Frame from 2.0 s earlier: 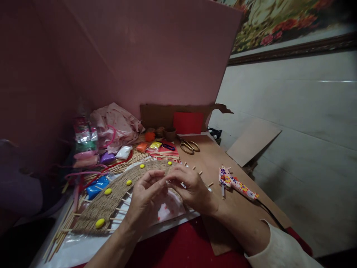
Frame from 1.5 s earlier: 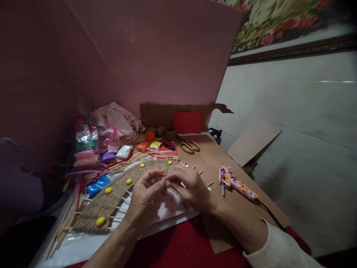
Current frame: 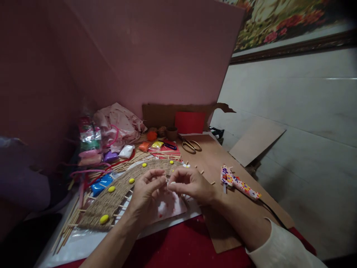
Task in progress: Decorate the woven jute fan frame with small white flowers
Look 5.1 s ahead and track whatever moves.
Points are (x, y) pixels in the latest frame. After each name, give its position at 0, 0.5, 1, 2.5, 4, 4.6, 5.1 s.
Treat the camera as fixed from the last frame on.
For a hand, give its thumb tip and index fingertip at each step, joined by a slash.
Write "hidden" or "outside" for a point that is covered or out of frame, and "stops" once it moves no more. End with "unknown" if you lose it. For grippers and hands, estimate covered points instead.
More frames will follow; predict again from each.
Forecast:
left hand: (168, 177)/(162, 171) (170, 179)/(168, 187) (170, 179)/(165, 190) (170, 180)/(166, 188) (172, 181)/(170, 175) (170, 180)/(167, 178) (168, 175)/(168, 185)
right hand: (168, 186)/(170, 187) (168, 182)/(167, 179) (171, 180)/(166, 180) (172, 182)/(169, 181) (179, 180)/(173, 178) (178, 182)/(172, 181) (173, 182)/(167, 180)

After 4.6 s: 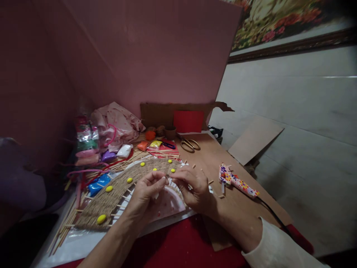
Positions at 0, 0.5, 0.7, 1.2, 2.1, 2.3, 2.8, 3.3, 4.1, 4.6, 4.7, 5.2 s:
small white clay petal: (169, 179) (166, 179) (168, 179) (167, 179) (167, 179) (167, 179) (168, 179) (167, 179) (182, 164) hidden hidden hidden
left hand: (168, 178)/(165, 177) (166, 174)/(166, 184) (168, 177)/(164, 186) (166, 176)/(163, 186) (165, 174)/(163, 185) (167, 176)/(162, 186) (167, 176)/(163, 187) (165, 174)/(162, 187) (167, 185)/(169, 185) (165, 186)/(167, 187) stops
right hand: (176, 180)/(169, 179) (170, 181)/(164, 179) (170, 181)/(166, 179) (170, 181)/(166, 179) (169, 181)/(168, 181) (169, 182)/(167, 180) (170, 181)/(167, 180) (170, 181)/(168, 180) (182, 163)/(181, 163) (179, 172)/(179, 172) stops

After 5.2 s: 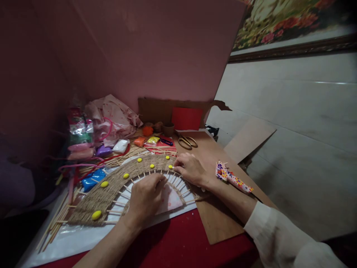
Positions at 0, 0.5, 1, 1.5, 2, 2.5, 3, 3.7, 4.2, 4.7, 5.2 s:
white clay lump: hidden hidden hidden hidden hidden (153, 172) (162, 174) (164, 177) hidden hidden hidden
left hand: (163, 182)/(165, 184) (164, 182)/(166, 184) (164, 183)/(166, 185) (164, 183)/(166, 185) (164, 182)/(166, 185) (160, 172)/(157, 166) (166, 174)/(164, 171) (168, 177)/(161, 176) (169, 177)/(166, 175) (170, 175)/(166, 188) (172, 179)/(170, 182)
right hand: (175, 168)/(176, 168) (183, 169)/(177, 172) (181, 170)/(176, 172) (181, 171)/(174, 171) (181, 170)/(174, 168) (179, 166)/(171, 162) (167, 177)/(165, 175) (167, 182)/(165, 182) (172, 176)/(171, 174) (171, 178)/(167, 178) (174, 180)/(168, 180)

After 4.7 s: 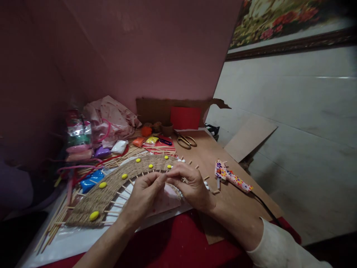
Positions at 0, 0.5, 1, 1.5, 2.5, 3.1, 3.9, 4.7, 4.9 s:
small white clay petal: (166, 175) (168, 176) (169, 177) (171, 180) (168, 178) (168, 178) (167, 176) (171, 163) (171, 163)
left hand: (167, 175)/(164, 188) (169, 179)/(167, 182) (162, 169)/(166, 182) (164, 170)/(166, 183) (168, 176)/(164, 189) (168, 175)/(164, 187) (167, 176)/(164, 184) (161, 172)/(161, 179) (162, 172)/(161, 180)
right hand: (168, 178)/(164, 178) (171, 180)/(165, 180) (174, 176)/(173, 179) (175, 178)/(170, 181) (168, 185)/(167, 178) (169, 183)/(168, 178) (171, 180)/(168, 178) (173, 163)/(171, 163) (173, 163)/(171, 164)

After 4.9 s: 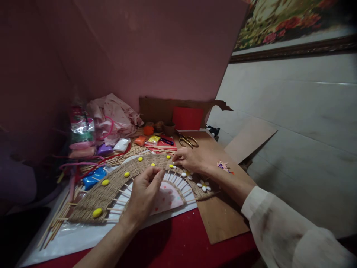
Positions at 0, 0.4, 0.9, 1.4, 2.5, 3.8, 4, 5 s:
left hand: (166, 171)/(164, 179) (165, 171)/(165, 179) (165, 172)/(165, 179) (166, 171)/(165, 180) (166, 173)/(164, 182) (166, 173)/(166, 181) (166, 173)/(166, 181) (170, 174)/(167, 168)
right hand: (175, 163)/(173, 163) (177, 163)/(173, 165) (183, 161)/(171, 162) (182, 164)/(172, 165) (181, 167)/(174, 167) (175, 163)/(173, 162) (176, 163)/(173, 165) (170, 180)/(168, 172)

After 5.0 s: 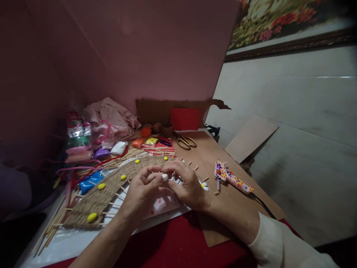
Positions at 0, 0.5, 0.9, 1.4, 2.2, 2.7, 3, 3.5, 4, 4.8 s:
small white clay piece: hidden hidden hidden (172, 178) (174, 173) (170, 176) (169, 179) (170, 180) (168, 183) (159, 177)
left hand: (164, 176)/(162, 170) (166, 180)/(166, 180) (165, 179)/(164, 181) (160, 173)/(155, 172) (162, 171)/(161, 176) (161, 171)/(161, 175) (164, 177)/(162, 176) (169, 181)/(168, 181) (169, 184)/(172, 184) (162, 174)/(162, 172)
right hand: (165, 182)/(163, 174) (169, 180)/(165, 179) (167, 181)/(164, 180) (168, 180)/(171, 179) (168, 176)/(169, 172) (171, 177)/(168, 177) (169, 179)/(171, 172) (167, 186)/(170, 180) (167, 188)/(166, 182) (171, 180)/(171, 177)

